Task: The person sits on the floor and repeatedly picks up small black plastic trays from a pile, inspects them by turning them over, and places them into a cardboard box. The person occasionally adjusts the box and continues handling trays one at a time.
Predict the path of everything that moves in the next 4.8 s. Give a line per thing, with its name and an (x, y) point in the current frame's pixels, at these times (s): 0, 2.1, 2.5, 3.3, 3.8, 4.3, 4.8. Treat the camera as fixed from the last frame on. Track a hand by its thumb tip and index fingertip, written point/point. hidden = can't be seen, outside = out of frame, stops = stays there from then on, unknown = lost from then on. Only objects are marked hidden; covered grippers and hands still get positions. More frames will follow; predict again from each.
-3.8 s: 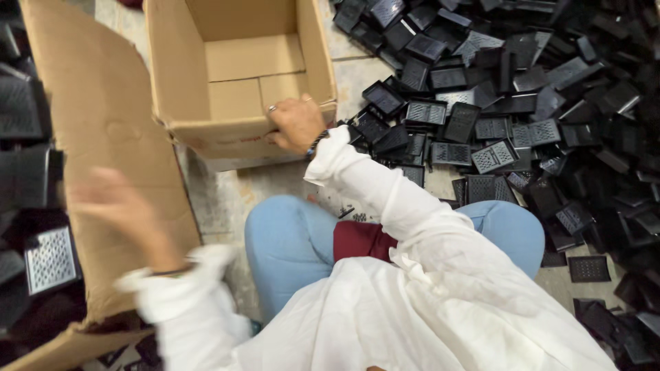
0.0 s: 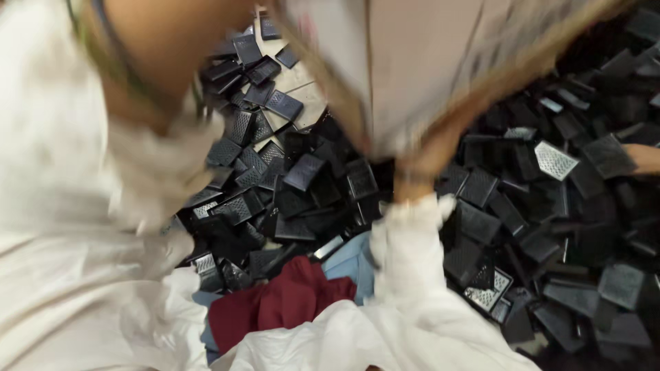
open cardboard box with red-printed tape: (423, 57) (364, 87) (224, 269) (87, 192) (203, 257) hidden outside
small black plastic tray: hidden hidden (58, 289) (58, 289) (58, 289) (112, 245) hidden
right hand: (471, 99)/(452, 71) (427, 138)/(400, 140) (416, 168)/(380, 155) (243, 94)/(227, 105) (434, 147)/(409, 144) (144, 109)/(175, 80) outside

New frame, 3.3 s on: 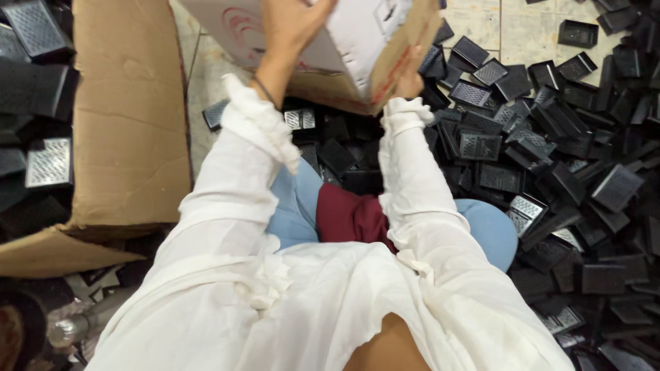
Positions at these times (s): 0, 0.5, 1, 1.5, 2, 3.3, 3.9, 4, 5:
open cardboard box with red-printed tape: (325, 41) (503, 95) (361, 52) (246, 41) (257, 60) (321, 64) (294, 36) stops
small black plastic tray: (217, 114) (217, 114) (236, 111) hidden hidden hidden hidden hidden hidden
right hand: (425, 33)/(396, 39) (576, 162)/(546, 151) outside (173, 55)/(179, 37) (293, 117)/(276, 97) (375, 60)/(384, 47) (377, 129)/(371, 123) (396, 142)/(392, 137) (344, 199)/(341, 162)

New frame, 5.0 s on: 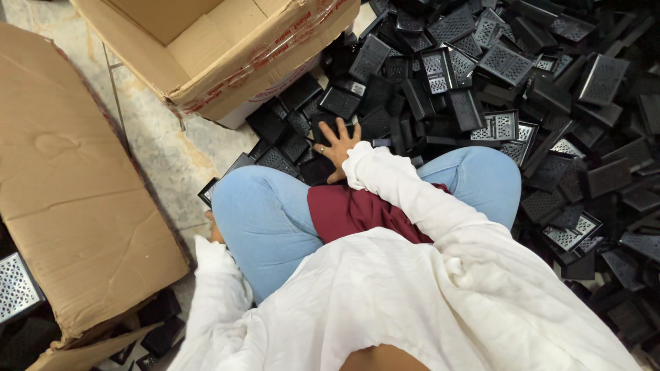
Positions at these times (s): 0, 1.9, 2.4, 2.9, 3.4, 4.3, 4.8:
bunch of black plastic trays: hidden hidden hidden (433, 19) (390, 153) hidden hidden
left hand: (241, 209)/(211, 211) outside (344, 15)/(338, 2) (424, 10)/(425, 1) (374, 171)/(389, 136) (363, 2)/(347, 2) (351, 35)/(346, 28)

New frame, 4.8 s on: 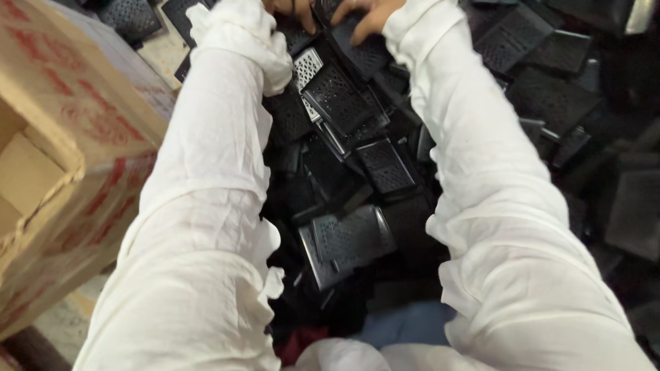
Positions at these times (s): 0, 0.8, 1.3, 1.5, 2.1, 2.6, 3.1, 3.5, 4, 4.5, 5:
open cardboard box with red-printed tape: (62, 165) (62, 165) (18, 151) (44, 127) (30, 150) (71, 60) outside stops
small black plastic tray: hidden hidden hidden hidden hidden hidden outside outside outside (192, 292) (159, 297)
bunch of black plastic trays: (330, 31) (347, 239) hidden hidden hidden hidden hidden hidden hidden hidden hidden
left hand: (277, 74)/(271, 60) (327, 210)/(342, 197) (112, 178)/(55, 177) (166, 163)/(122, 167) (160, 208)/(119, 223) (205, 112)/(172, 107) outside outside outside (178, 279)/(170, 272) (161, 288)/(137, 282)
right hand: (349, 42)/(338, 19) (353, 240)/(342, 185) (355, 187)/(353, 143) (295, 38)/outside (285, 7)/outside (332, 115)/(322, 100) outside outside (450, 314)/(442, 290) (343, 263)/(334, 237) outside

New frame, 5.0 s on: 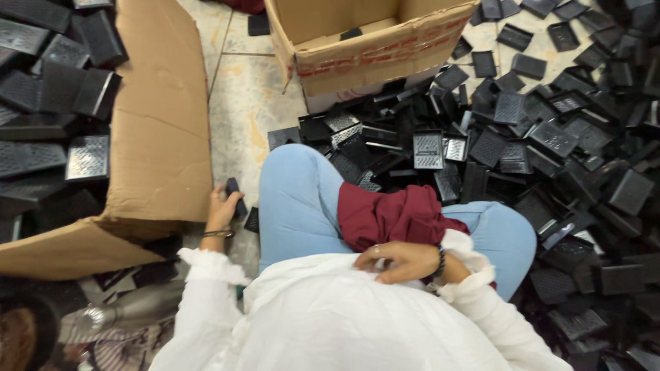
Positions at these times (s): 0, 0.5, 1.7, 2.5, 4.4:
small black plastic tray: (235, 198) (255, 138) (452, 166) (398, 153) hidden
small black plastic tray: (253, 220) (253, 220) (267, 204) hidden hidden
left hand: (242, 191)/(223, 181) (264, 141)/(242, 113) (275, 200)/(268, 199) (377, 113)/(405, 117) unknown
right hand: (376, 280)/(357, 267) (383, 228)/(387, 225) (449, 181)/(457, 172) (415, 147)/(411, 142) (426, 186)/(432, 172)

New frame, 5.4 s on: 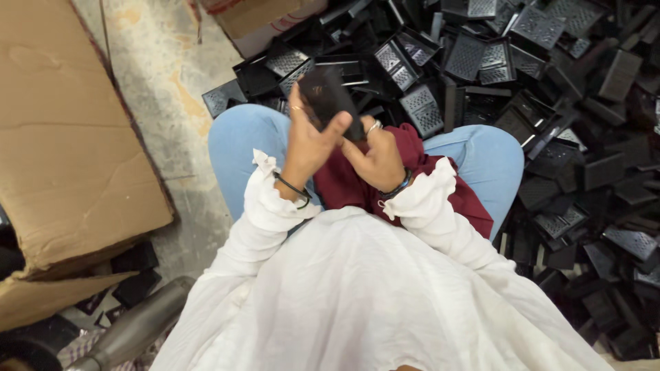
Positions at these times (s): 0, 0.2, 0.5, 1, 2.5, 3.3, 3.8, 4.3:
small black plastic tray: (329, 101) (324, 86) (313, 62) (336, 80) (349, 71) hidden hidden hidden
small black plastic tray: hidden hidden hidden hidden hidden hidden (329, 44) (319, 57)
left hand: (348, 117)/(312, 79) (335, 79)/(309, 48) (302, 31)/(295, 16) (326, 32)/(337, 47) (340, 41)/(349, 24) (263, 24)/(284, 20) (347, 34)/(315, 20) (326, 34)/(320, 39)
right hand: (338, 146)/(342, 128) (364, 143)/(364, 122) (375, 81)/(380, 74) (402, 88)/(400, 76) (370, 88)/(370, 71) outside (350, 76)/(350, 72) (361, 66)/(359, 55)

